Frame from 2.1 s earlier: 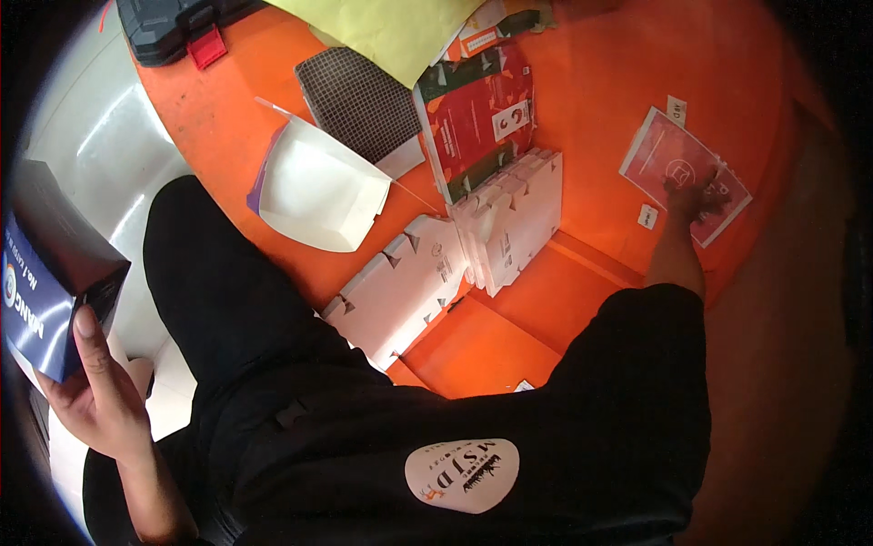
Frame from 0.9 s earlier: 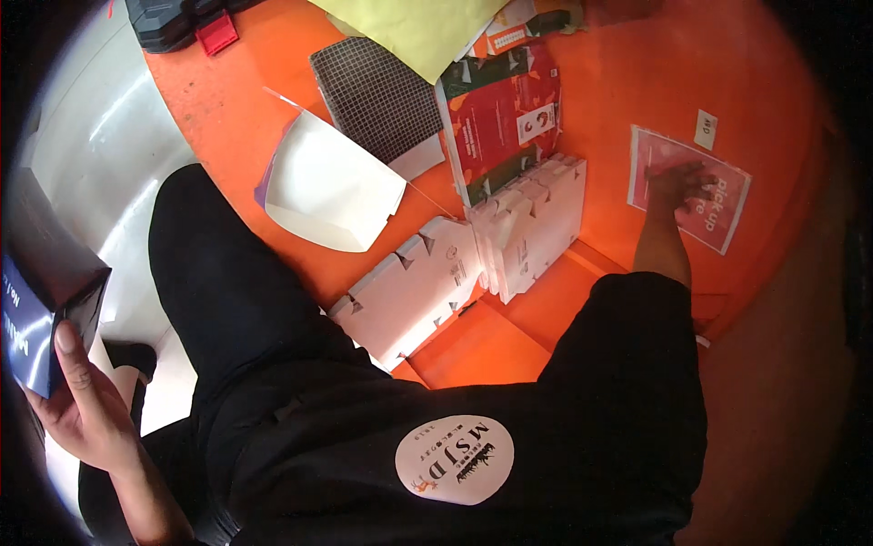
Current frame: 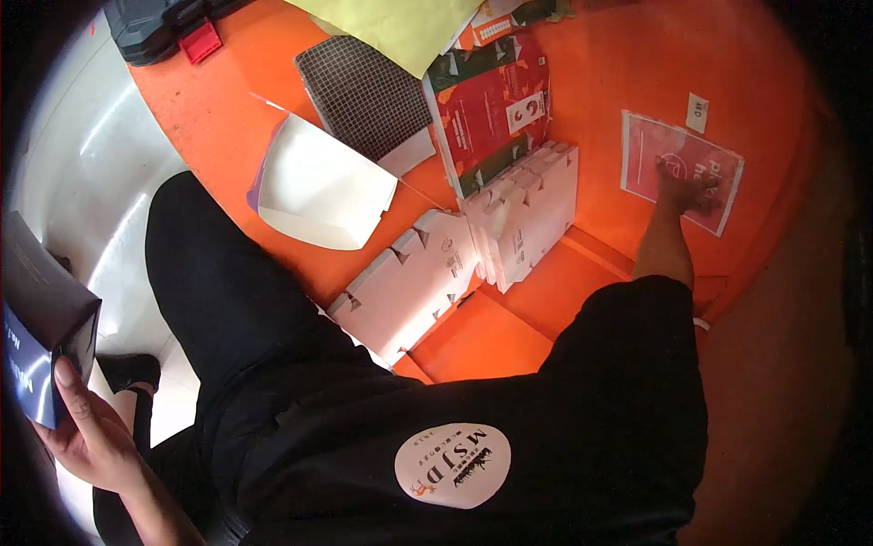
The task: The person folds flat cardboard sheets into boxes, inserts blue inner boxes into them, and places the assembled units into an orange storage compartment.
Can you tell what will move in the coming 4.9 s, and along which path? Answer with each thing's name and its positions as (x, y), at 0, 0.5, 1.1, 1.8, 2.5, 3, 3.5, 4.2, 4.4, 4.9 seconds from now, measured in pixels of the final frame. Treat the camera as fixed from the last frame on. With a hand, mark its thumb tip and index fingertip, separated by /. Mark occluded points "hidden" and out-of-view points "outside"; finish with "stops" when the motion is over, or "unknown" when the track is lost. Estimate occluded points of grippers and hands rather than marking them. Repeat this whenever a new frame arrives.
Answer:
blue cardboard food box: (46, 322) (41, 380) (46, 384) (154, 285) hidden hidden hidden hidden hidden hidden
pink pick-up sign: (681, 172) (678, 176) (682, 229) stops
left hand: (63, 382)/(49, 363) (81, 427)/(60, 405) (135, 434)/(105, 412) (168, 429)/(165, 418) unknown
right hand: (659, 163)/(718, 184) (660, 157)/(709, 183) (281, 327)/(280, 276) (240, 338)/(226, 345) unknown

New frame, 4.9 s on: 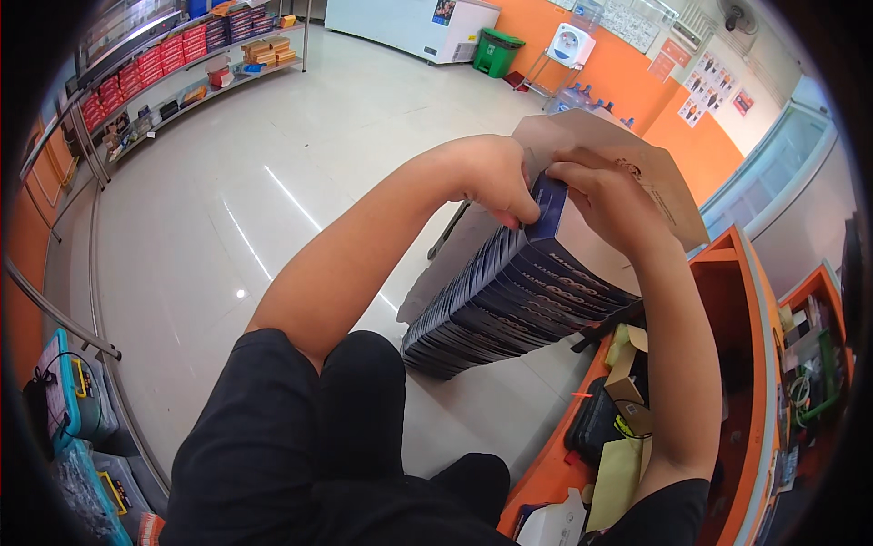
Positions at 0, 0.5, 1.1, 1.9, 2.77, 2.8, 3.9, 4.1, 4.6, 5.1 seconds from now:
blue cardboard food box: (552, 526) (552, 526) (552, 526) (546, 528) (746, 304) (749, 289) (621, 203) (616, 204) (607, 208) (596, 212)
left hand: (523, 221)/(515, 213) (528, 195)/(511, 188) (512, 173)/(506, 163) (537, 190)/(541, 178) (499, 228)/(545, 213) (502, 229)/(546, 215) (539, 246)/(540, 218) (537, 241)/(528, 215) (510, 216)/(521, 215) (514, 213)/(532, 222)
right hand: (574, 184)/(558, 172) (571, 178)/(554, 173) (673, 262)/(677, 241) (506, 530)/(528, 529) (722, 393)/(739, 369) (725, 379)/(744, 354) (630, 258)/(611, 191) (623, 257)/(587, 187) (627, 267)/(570, 196) (592, 165)/(564, 138)

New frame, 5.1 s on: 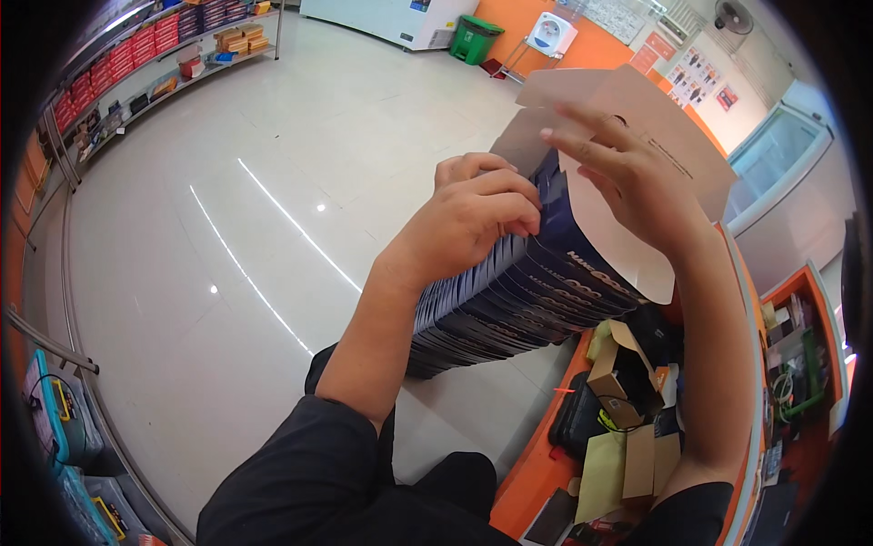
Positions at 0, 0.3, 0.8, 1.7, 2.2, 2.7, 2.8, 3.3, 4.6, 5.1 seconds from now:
blue cardboard food box: (600, 225) (588, 210) (603, 214) (605, 221) (603, 234) (644, 245) (644, 245) (587, 244) (575, 239) (568, 239)
left hand: (504, 219)/(525, 230) (511, 216)/(534, 217) (524, 215)/(545, 209) (506, 208)/(523, 218) (498, 200)/(521, 208) (532, 175)/(542, 155) (587, 196)/(602, 175) (618, 232)/(631, 246) (616, 225)/(627, 243) (613, 227)/(618, 242)
right hand: (593, 169)/(565, 139) (589, 163)/(573, 150) (604, 173)/(579, 158) (587, 183)/(579, 183) (580, 198)/(563, 184) (597, 322)/(614, 289) (571, 326)/(606, 291) (535, 343)/(594, 308) (609, 280)/(614, 266) (604, 275)/(605, 276)

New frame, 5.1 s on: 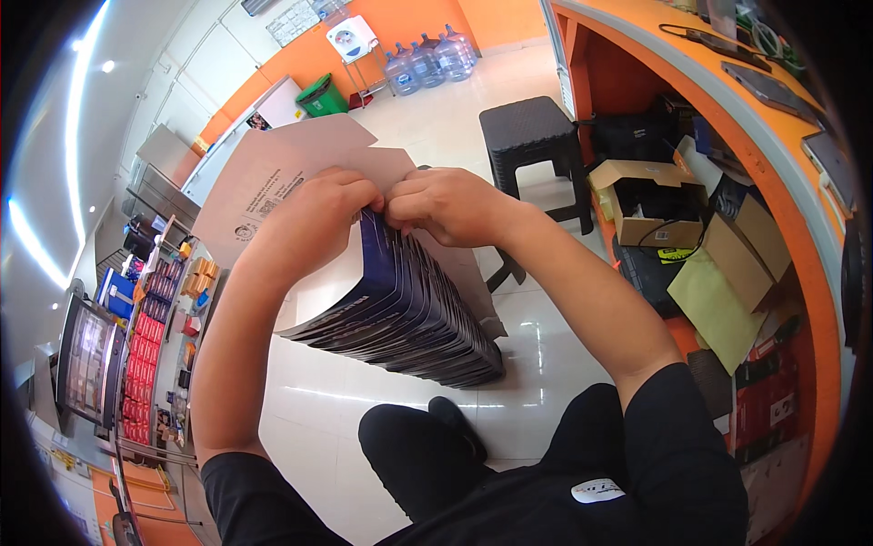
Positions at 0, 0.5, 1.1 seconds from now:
left hand: (348, 209)/(369, 206) (359, 216)/(372, 209) (359, 215)/(373, 175)
right hand: (412, 221)/(406, 225) (416, 219)/(413, 229) (446, 273)/(454, 237)

